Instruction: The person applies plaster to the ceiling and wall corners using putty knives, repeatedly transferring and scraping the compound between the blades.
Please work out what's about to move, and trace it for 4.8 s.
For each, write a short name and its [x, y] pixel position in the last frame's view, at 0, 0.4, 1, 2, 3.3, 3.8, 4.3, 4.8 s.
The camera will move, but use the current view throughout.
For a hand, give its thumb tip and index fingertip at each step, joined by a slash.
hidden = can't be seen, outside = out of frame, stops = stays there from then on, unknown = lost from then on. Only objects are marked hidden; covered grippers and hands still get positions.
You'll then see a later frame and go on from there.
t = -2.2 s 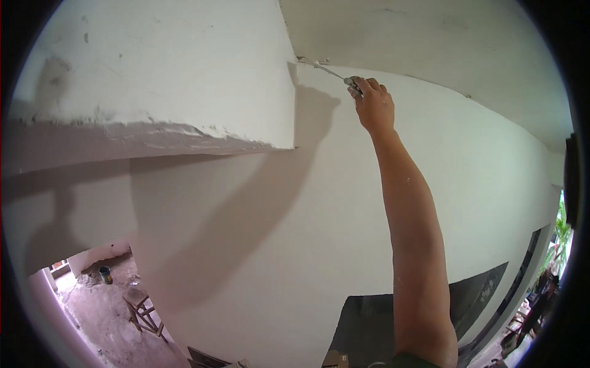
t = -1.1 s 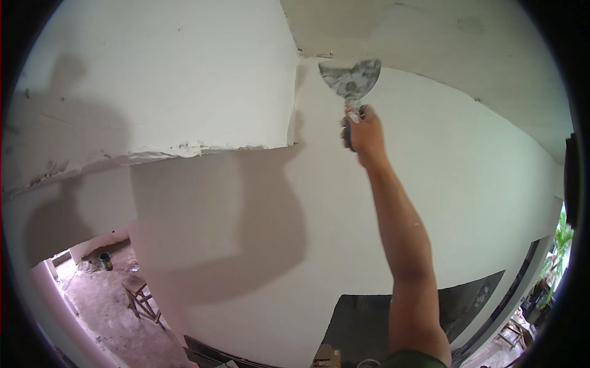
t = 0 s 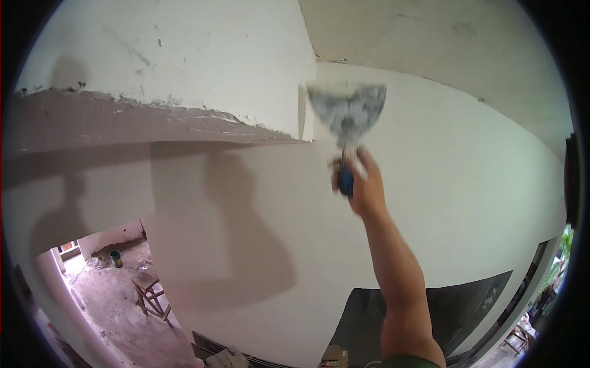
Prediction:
blue-handled putty knife: [347, 122] [304, 323] [371, 146] [343, 57] [376, 77] [371, 64] [371, 93] [312, 231]
rectangular plaster scraper: hidden [270, 320] [256, 338] hidden hidden hidden hidden [257, 343]
left hand: [231, 365]/[229, 357] [257, 308]/[265, 300] [231, 330]/[242, 324] [227, 360]/[230, 355] [228, 359]/[230, 354] [230, 359]/[232, 354] [228, 356]/[229, 351] [234, 342]/[240, 336]
right hand: [348, 151]/[340, 153] [333, 318]/[324, 304] [384, 166]/[388, 154] [363, 78]/[371, 74] [388, 98]/[394, 93] [387, 82]/[394, 78] [374, 117]/[376, 123] [337, 246]/[332, 250]

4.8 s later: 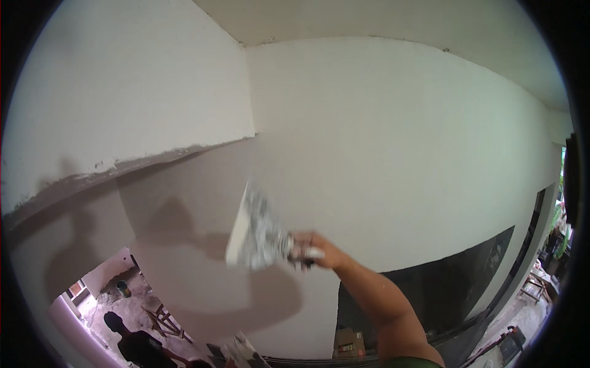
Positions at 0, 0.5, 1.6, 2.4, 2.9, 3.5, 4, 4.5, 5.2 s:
blue-handled putty knife: [264, 237] [340, 318] [376, 295] [340, 337] [405, 226] [406, 209] [403, 224] [402, 230] [402, 235]
rectangular plaster scraper: [247, 352] [284, 339] [312, 346] [321, 336] [296, 301] [237, 30] [240, 25] [244, 30] [223, 21]
left hand: [223, 356]/[230, 348] [262, 333]/[275, 325] [296, 338]/[295, 333] [312, 347]/[302, 336] [276, 292]/[271, 283] [248, 26]/[237, 1] [241, 30]/[237, 7] [233, 38]/[235, 19] [216, 39]/[199, 31]
right hand: [293, 250]/[291, 254] [361, 329]/[358, 329] [387, 321]/[384, 314] [366, 346]/[363, 352] [406, 253]/[400, 253] [391, 222]/[391, 218] [383, 230]/[388, 221] [385, 228]/[387, 222] [384, 226]/[389, 220]

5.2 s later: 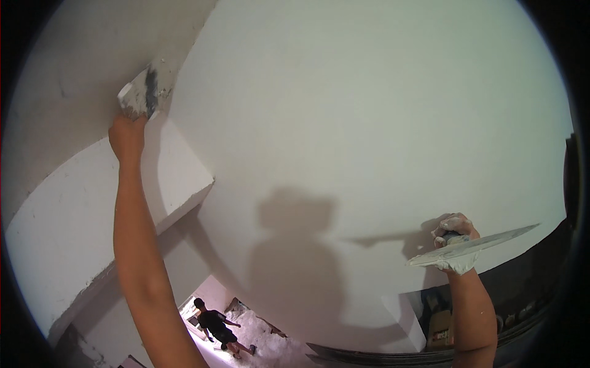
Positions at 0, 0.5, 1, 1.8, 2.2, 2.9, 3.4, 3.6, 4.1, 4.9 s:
blue-handled putty knife: [464, 249] [461, 255] [459, 259] [450, 256] [453, 253] [451, 247] [459, 252] stops
rectangular plaster scraper: [139, 94] [136, 92] [139, 94] [161, 71] [127, 121] [136, 149] [141, 134] [142, 132] [156, 130] [136, 135]
left hand: [145, 113]/[132, 116] [132, 118]/[123, 114] [138, 115]/[128, 112] [139, 93]/[134, 90] [135, 140]/[126, 144] [148, 143]/[143, 147] [157, 125]/[150, 135] [159, 117]/[155, 123] [165, 124]/[164, 122] [152, 125]/[149, 127]

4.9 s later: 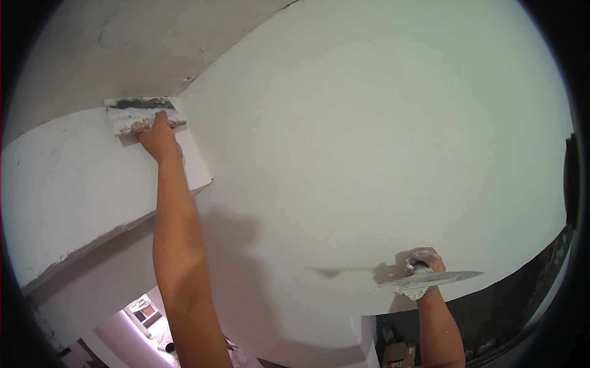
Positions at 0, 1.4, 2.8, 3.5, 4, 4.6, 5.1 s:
blue-handled putty knife: [427, 280] [431, 283] [425, 290] [420, 271] [390, 309] [344, 367] outside
rectangular plaster scraper: [144, 115] [163, 114] [165, 114] [208, 187] [258, 344] outside outside
left hand: [163, 109]/[158, 110] [179, 101]/[173, 106] [167, 118]/[166, 112] [198, 192]/[200, 181] [237, 340]/[238, 324] outside outside
right hand: [403, 264]/[417, 256] [411, 263]/[425, 256] [407, 264]/[420, 259] [406, 266]/[417, 254] [391, 340]/[390, 328] outside outside

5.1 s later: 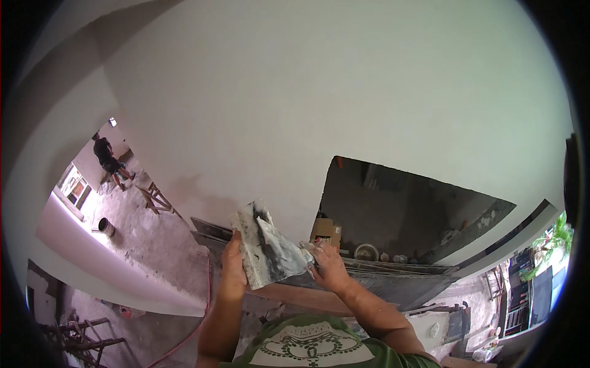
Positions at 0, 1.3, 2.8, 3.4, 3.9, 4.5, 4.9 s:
blue-handled putty knife: [285, 252] [274, 278] [267, 276] [287, 249] [317, 225] [364, 157] [400, 138]
rectangular plaster scraper: [256, 247] [219, 266] [234, 270] [234, 263] [235, 236] [257, 163] [270, 160]
left hand: [237, 232]/[249, 226] [196, 257]/[212, 253] [211, 260]/[225, 254] [210, 248]/[225, 247] [209, 227]/[218, 223] [237, 159]/[239, 161] [245, 135]/[251, 146]
right hand: [311, 265]/[305, 245] [298, 291]/[292, 290] [282, 290]/[281, 274] [305, 264]/[293, 268] [329, 251]/[330, 243] [380, 203]/[391, 181] [423, 147]/[430, 130]

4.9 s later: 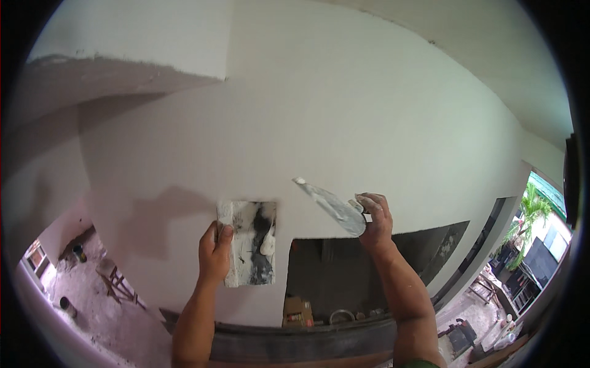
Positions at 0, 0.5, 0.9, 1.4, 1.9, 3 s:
blue-handled putty knife: [338, 211] [331, 48] outside outside outside outside
rectangular plaster scraper: [247, 243] [269, 168] [272, 168] [276, 169] stops
left hand: [228, 225]/[230, 234] [245, 156]/[257, 157] [255, 157]/[262, 162] [260, 156]/[261, 168] [262, 156]/[262, 169] [266, 155]/[266, 165]
right hand: [357, 212]/[358, 199] [349, 73]/[356, 65] [319, 20]/[324, 13] [313, 9]/[319, 2] [317, 4]/outside [321, 11]/[327, 4]

